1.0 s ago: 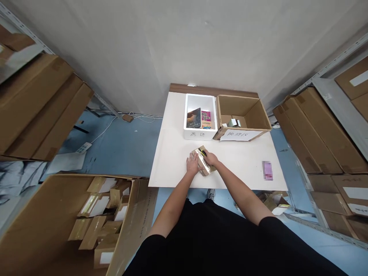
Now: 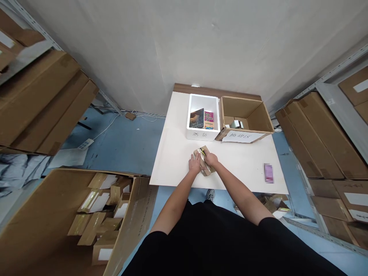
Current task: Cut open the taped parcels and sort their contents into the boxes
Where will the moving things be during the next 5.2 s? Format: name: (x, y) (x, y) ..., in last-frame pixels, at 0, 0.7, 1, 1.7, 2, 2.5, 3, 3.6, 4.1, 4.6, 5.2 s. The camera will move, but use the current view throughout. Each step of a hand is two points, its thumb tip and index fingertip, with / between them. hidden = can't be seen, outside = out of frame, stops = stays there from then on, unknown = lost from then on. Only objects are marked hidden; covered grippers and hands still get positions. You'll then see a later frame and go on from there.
yellow and black utility knife: (203, 154) (207, 162) (217, 173) (217, 159) (217, 153) (221, 169) (222, 172) (222, 171) (224, 178) (221, 167) (220, 166)
left hand: (206, 168)/(201, 154) (206, 167)/(200, 154) (207, 167)/(200, 153) (210, 169)/(200, 163) (207, 170)/(205, 160) (207, 169)/(206, 160) (207, 168)/(206, 159) (208, 168)/(207, 160) (208, 168)/(207, 160) (212, 169)/(208, 161) (207, 164)/(203, 156)
right hand: (203, 157)/(204, 151) (207, 169)/(207, 161) (217, 180)/(214, 173) unknown

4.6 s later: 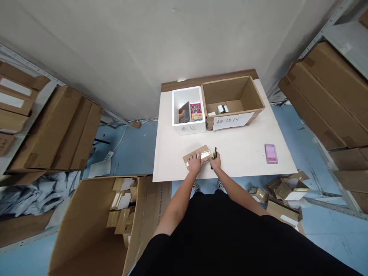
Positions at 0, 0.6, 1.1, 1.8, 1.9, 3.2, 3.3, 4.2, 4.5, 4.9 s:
left hand: (204, 160)/(200, 153) (200, 156)/(196, 149) (198, 153)/(197, 148) (197, 163)/(195, 154) (197, 162)/(199, 154) (200, 161)/(196, 154) (200, 161)/(196, 153) (199, 157)/(196, 153) stops

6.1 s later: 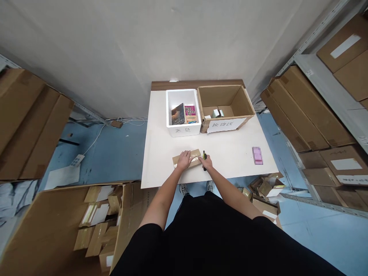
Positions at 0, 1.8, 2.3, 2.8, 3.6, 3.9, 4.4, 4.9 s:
small cardboard parcel: (187, 160) (188, 161) (183, 160) (186, 160) (184, 160) (183, 162) (172, 157) (171, 157)
yellow and black utility knife: (205, 159) (230, 160) stops
translucent white wrapping sheet: hidden hidden (183, 161) (183, 161) (183, 161) (183, 161) (171, 159) (172, 160)
left hand: (193, 156)/(191, 151) (185, 152)/(186, 154) (174, 154)/(177, 156) (172, 156)/(168, 156) (183, 174)/(182, 176) (187, 180)/(184, 174) (172, 173)/(172, 173) (169, 176)/(169, 175)
right hand: (198, 156)/(204, 155) (192, 157)/(201, 152) (186, 154)/(187, 152) (194, 155)/(196, 157) (190, 159)/(183, 153) (188, 155)/(181, 146) (173, 161)/(168, 156) (170, 164)/(168, 156)

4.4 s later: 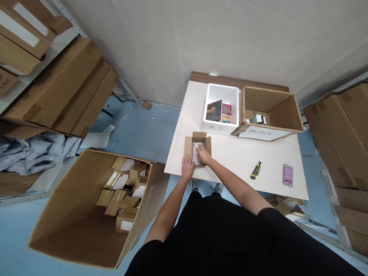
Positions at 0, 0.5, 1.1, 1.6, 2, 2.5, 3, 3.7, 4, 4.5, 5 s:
small cardboard parcel: (198, 151) (196, 151) (195, 151) (196, 151) (192, 151) (190, 152) stops
small orange booklet: hidden hidden hidden hidden (203, 148) (219, 155) (219, 155) (229, 158) (227, 156) (226, 155) (223, 155)
translucent white wrapping sheet: (197, 153) (195, 153) (194, 156) (195, 156) (203, 148) (218, 156) (219, 154) (222, 155) (218, 155) (218, 155) (215, 154)
left hand: (195, 166)/(195, 166) (192, 168)/(192, 167) (192, 168)/(193, 167) (193, 168)/(193, 166) (186, 165)/(187, 167) (186, 167)/(190, 155) (214, 158)/(213, 158) (213, 156)/(211, 159) (208, 159)/(208, 161) (211, 160)/(208, 162) (208, 159)/(207, 161)
right hand: (199, 155)/(195, 149) (193, 157)/(192, 148) (194, 159)/(193, 151) (194, 153)/(192, 150) (213, 146)/(209, 141) (224, 157)/(222, 147) (217, 162)/(219, 156) (235, 160)/(235, 158) (221, 164)/(224, 159) (222, 162)/(224, 159) unknown

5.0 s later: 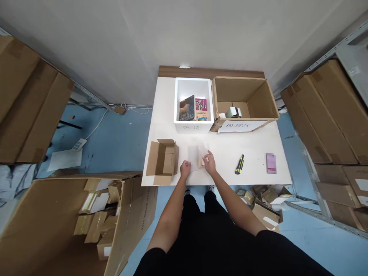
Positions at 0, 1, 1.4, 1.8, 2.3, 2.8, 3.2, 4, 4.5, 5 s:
small orange booklet: (205, 155) (199, 157) (201, 157) (204, 147) (216, 135) (211, 129) (218, 126) (203, 110) (202, 113) (202, 113)
left hand: (190, 163)/(189, 165) (196, 161)/(193, 158) (200, 159)/(196, 158) (200, 157)/(196, 149) (219, 148)/(215, 137) (210, 143)/(205, 129) (229, 144)/(222, 131) (198, 113)/(194, 106) (189, 118)/(186, 113) (199, 151)/(194, 146)

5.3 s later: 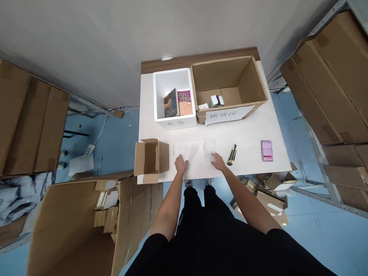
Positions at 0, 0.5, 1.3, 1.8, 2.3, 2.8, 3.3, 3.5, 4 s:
small cardboard parcel: (152, 159) (152, 159) (168, 153) (178, 143) (250, 144) (295, 191) (295, 191) (295, 191) hidden
translucent white wrapping sheet: (195, 151) (197, 149) (162, 155) (170, 151) (267, 159) (352, 224) hidden hidden hidden
left hand: (188, 161)/(182, 155) (199, 162)/(200, 155) (157, 180)/(155, 169) (164, 171)/(166, 169) (253, 175)/(253, 172) (329, 215)/(342, 211) (306, 190)/(316, 183) (275, 175)/(282, 166) (141, 174)/(134, 165)
right hand: (210, 161)/(210, 154) (198, 156)/(198, 154) (156, 173)/(157, 169) (173, 172)/(173, 158) (261, 181)/(264, 180) (329, 231)/(340, 229) (330, 202)/(338, 194) (293, 179)/(301, 167) (152, 169)/(146, 157)

